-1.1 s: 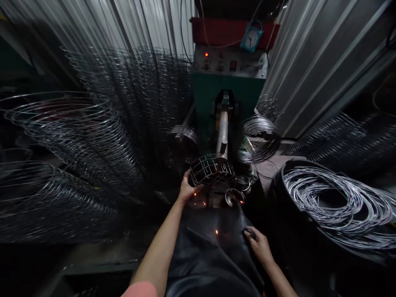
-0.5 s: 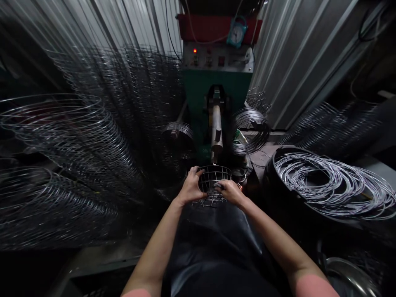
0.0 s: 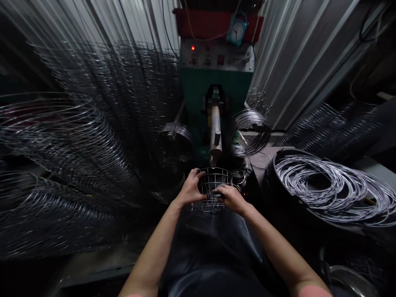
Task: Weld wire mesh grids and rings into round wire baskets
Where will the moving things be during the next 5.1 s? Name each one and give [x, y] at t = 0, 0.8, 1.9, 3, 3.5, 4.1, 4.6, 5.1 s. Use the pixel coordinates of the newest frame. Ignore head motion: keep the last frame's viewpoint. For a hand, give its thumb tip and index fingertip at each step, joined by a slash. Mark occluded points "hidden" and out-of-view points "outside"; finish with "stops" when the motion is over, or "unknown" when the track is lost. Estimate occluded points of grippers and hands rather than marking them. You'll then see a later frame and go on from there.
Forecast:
round wire mesh basket: [212, 190] [211, 180] [207, 169] [210, 191] [210, 187] [211, 179] [210, 171] [210, 173]
left hand: [205, 196]/[204, 172] [208, 181]/[204, 162] [200, 185]/[187, 161] [212, 201]/[210, 176] [209, 193]/[209, 171] [210, 182]/[207, 163] [210, 175]/[206, 156] [211, 172]/[206, 155]
right hand: [219, 198]/[211, 193] [217, 180]/[211, 175] [241, 205]/[241, 204] [217, 203]/[212, 195] [217, 194]/[211, 191] [216, 182]/[212, 179] [233, 208]/[231, 202] [245, 208]/[244, 206]

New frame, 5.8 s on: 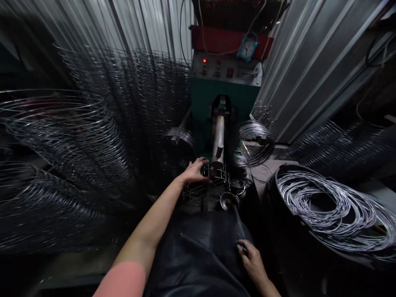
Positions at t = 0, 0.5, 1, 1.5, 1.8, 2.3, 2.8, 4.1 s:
round wire mesh basket: [208, 181] [204, 178] [206, 202] [210, 200] [210, 195] [210, 189] [210, 183] [210, 202]
left hand: [208, 181]/[207, 161] [192, 191]/[186, 170] [195, 212]/[199, 187] [203, 207]/[205, 183] [204, 201]/[204, 176] [207, 191]/[204, 170] [206, 187]/[203, 166] [198, 209]/[193, 185]
right hand: [238, 246]/[235, 243] [231, 241]/[228, 235] [208, 208]/[204, 206] [217, 210]/[210, 205] [216, 201]/[209, 198] [216, 191]/[210, 188] [236, 226]/[233, 220] [219, 226]/[213, 225]

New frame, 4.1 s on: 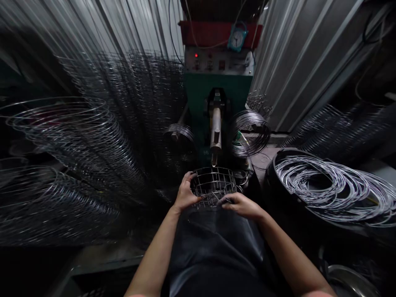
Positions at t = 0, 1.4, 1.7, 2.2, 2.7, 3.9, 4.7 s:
round wire mesh basket: [213, 187] [215, 182] [213, 177] [212, 169] [208, 165] [214, 189] [213, 187]
left hand: [203, 195]/[196, 174] [209, 183]/[207, 164] [211, 177]/[207, 161] [209, 168]/[202, 155] [202, 179]/[189, 161] [212, 196]/[212, 173] [211, 192]/[211, 170]
right hand: [222, 206]/[216, 206] [220, 184]/[214, 181] [218, 179]/[215, 171] [235, 198]/[235, 198] [247, 202]/[245, 200] [218, 196]/[214, 191] [218, 194]/[213, 190]

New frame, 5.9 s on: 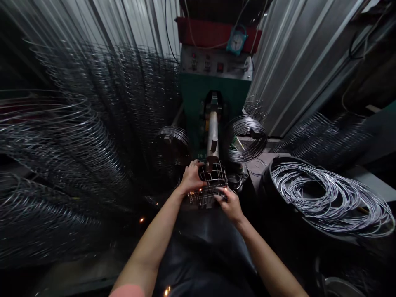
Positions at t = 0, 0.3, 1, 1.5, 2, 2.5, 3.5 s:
round wire mesh basket: [207, 184] [206, 179] [210, 194] [207, 193] [207, 187] [203, 193] [191, 206]
left hand: [206, 184]/[203, 164] [206, 176]/[200, 158] [207, 195]/[204, 168] [204, 169]/[201, 167] [202, 163]/[200, 162] [196, 190]/[199, 195] [142, 263]/[141, 260]
right hand: [215, 196]/[214, 189] [223, 214]/[221, 212] [224, 250]/[222, 254] [224, 174]/[221, 172] [214, 163]/[214, 166] [216, 170]/[219, 175] [204, 190]/[207, 189]

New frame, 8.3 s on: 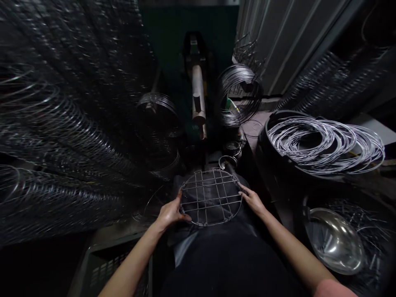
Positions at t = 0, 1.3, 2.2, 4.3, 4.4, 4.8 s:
thin wire ring: hidden hidden hidden hidden [251, 114] [287, 87]
left hand: [189, 218]/[180, 189] [182, 189]/[178, 177] [183, 194]/[181, 183] [190, 206]/[177, 185] stops
right hand: [239, 191]/[236, 183] [239, 178]/[236, 172] [240, 186]/[237, 179] unknown

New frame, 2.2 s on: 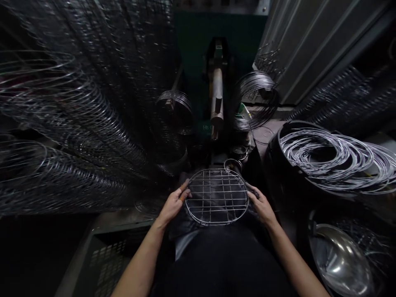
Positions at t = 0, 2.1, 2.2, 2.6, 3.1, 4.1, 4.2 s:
thin wire ring: hidden hidden [265, 121] [308, 99] [215, 188] [216, 194] [216, 192]
left hand: [191, 191]/[188, 180] [196, 203]/[185, 181] [196, 203]/[184, 181] [195, 204]/[185, 181] [172, 183]/[182, 180] [188, 192]/[190, 186] [187, 196]/[189, 188]

